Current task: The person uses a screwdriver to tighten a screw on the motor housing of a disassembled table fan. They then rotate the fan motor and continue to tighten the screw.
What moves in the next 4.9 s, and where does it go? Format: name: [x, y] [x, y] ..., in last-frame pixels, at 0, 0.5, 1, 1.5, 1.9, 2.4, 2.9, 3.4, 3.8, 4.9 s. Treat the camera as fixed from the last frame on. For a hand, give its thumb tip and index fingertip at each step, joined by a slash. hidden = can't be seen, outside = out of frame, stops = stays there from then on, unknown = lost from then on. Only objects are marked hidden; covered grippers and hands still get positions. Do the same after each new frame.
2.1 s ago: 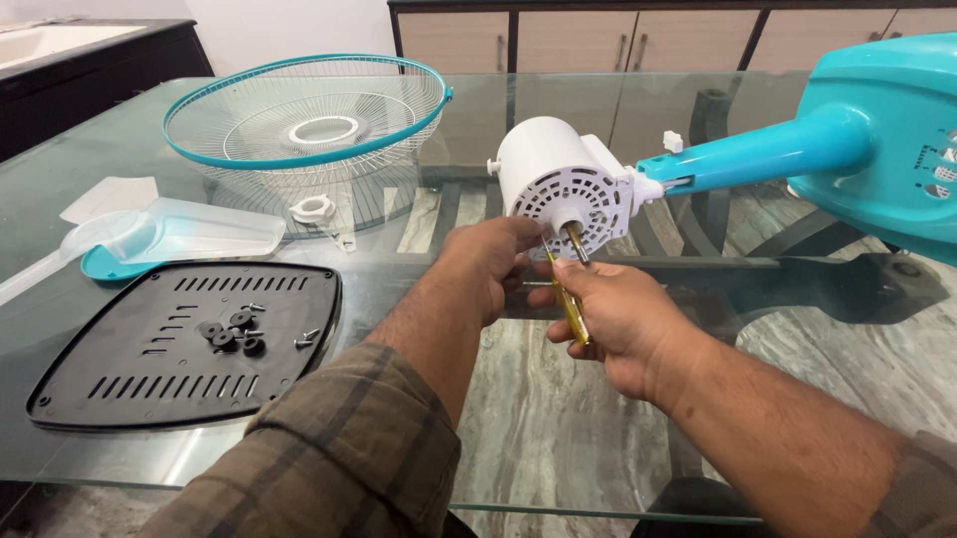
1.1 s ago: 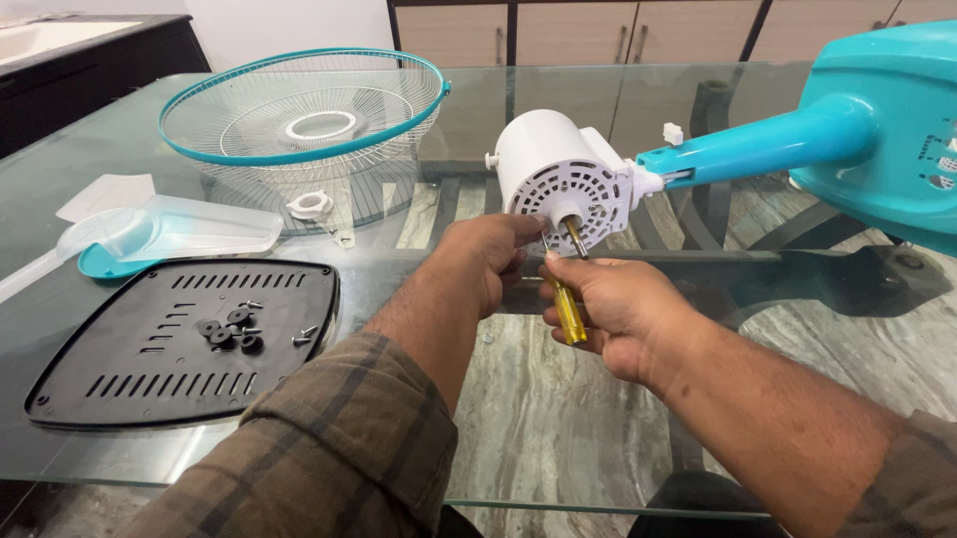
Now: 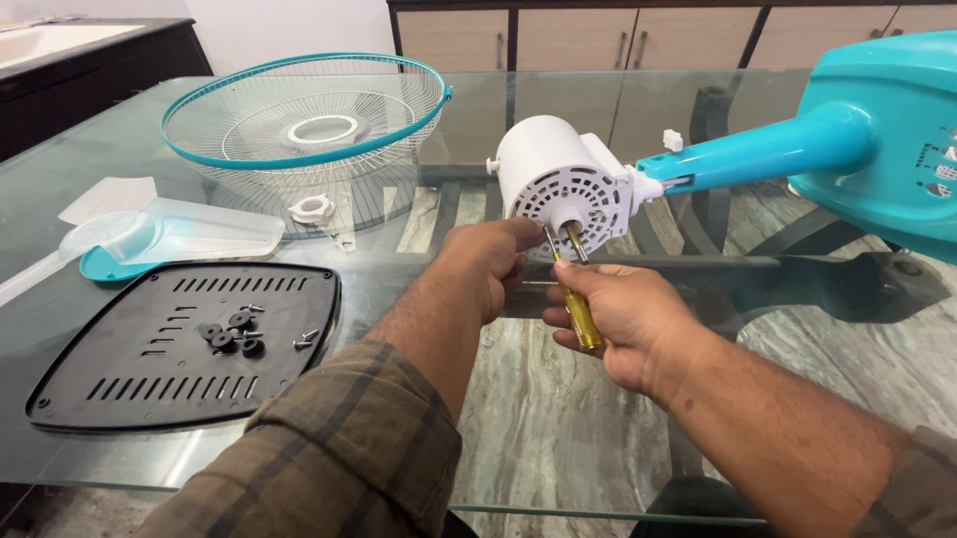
yellow-handled screwdriver: [574, 303] [568, 300] [577, 315] [639, 298] [598, 257] [601, 262] [598, 263] [606, 289] [552, 299] [552, 297]
left hand: [536, 225]/[539, 234] [532, 222]/[534, 233] [539, 226]/[519, 227] [537, 230]/[500, 209] [535, 226]/[508, 211] [537, 226]/[503, 211] [537, 225]/[502, 211] [524, 246]/[468, 197] [497, 277]/[492, 225] [538, 280]/[506, 259]
right hand: [560, 264]/[556, 278] [555, 262]/[549, 278] [557, 284]/[555, 302] [606, 229]/[627, 272] [565, 226]/[565, 237] [571, 233]/[560, 253] [568, 233]/[556, 253] [593, 256]/[580, 262] [537, 284]/[530, 289] [559, 268]/[542, 286]

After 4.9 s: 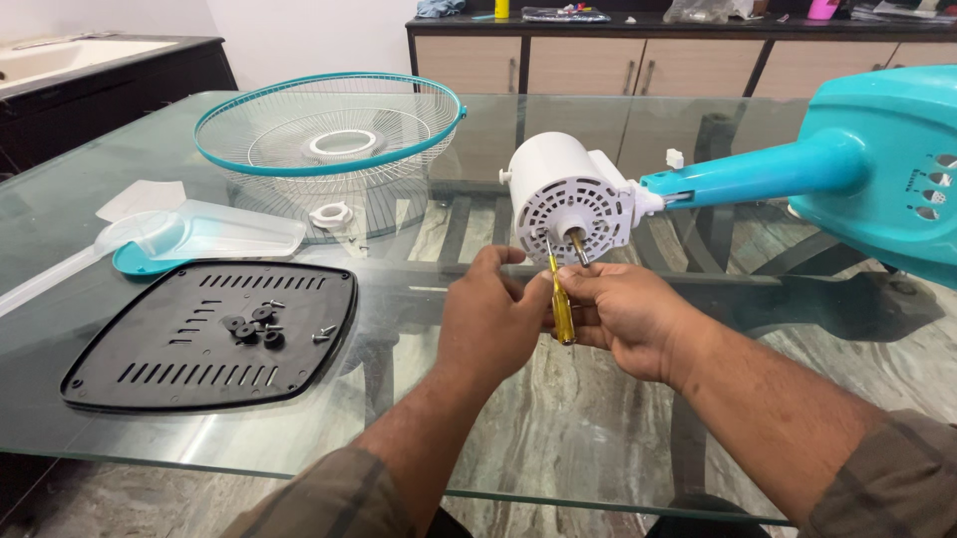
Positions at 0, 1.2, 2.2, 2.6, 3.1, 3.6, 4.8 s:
yellow-handled screwdriver: [559, 297] [547, 280] [552, 278] [555, 275] [554, 278] [550, 273] [544, 278]
left hand: [547, 279]/[516, 260] [551, 295]/[536, 283] [560, 268]/[543, 277] [578, 285]/[525, 270] [586, 296]/[525, 273] [578, 295]/[523, 270] [579, 301]/[514, 275]
right hand: [567, 270]/[549, 287] [550, 255]/[528, 278] [561, 251]/[544, 275] [567, 257]/[542, 271] [546, 256]/[539, 267] [565, 255]/[540, 264] [548, 267]/[538, 278]

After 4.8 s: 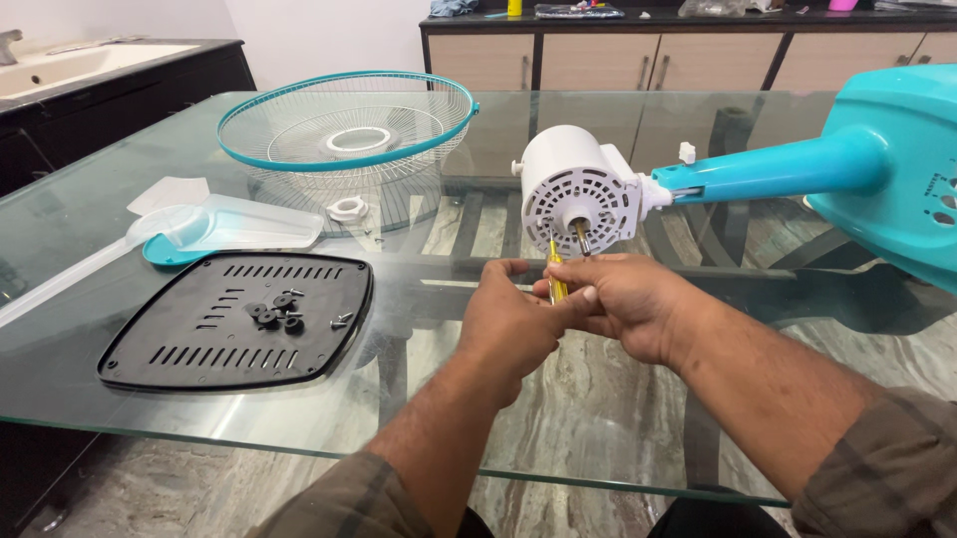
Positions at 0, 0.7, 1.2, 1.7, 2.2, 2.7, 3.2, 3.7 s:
left hand: [591, 299]/[527, 273] [568, 293]/[517, 275] [561, 290]/[514, 277] [576, 289]/[517, 274] [554, 283]/[524, 275] [561, 286]/[506, 276] [561, 272]/[518, 275] [555, 288]/[561, 300]
right hand: [561, 265]/[550, 276] [550, 258]/[552, 280] [571, 256]/[550, 278] [551, 258]/[552, 278] [560, 257]/[543, 277] [561, 254]/[545, 279] [556, 258]/[553, 276] [577, 224]/[563, 266]

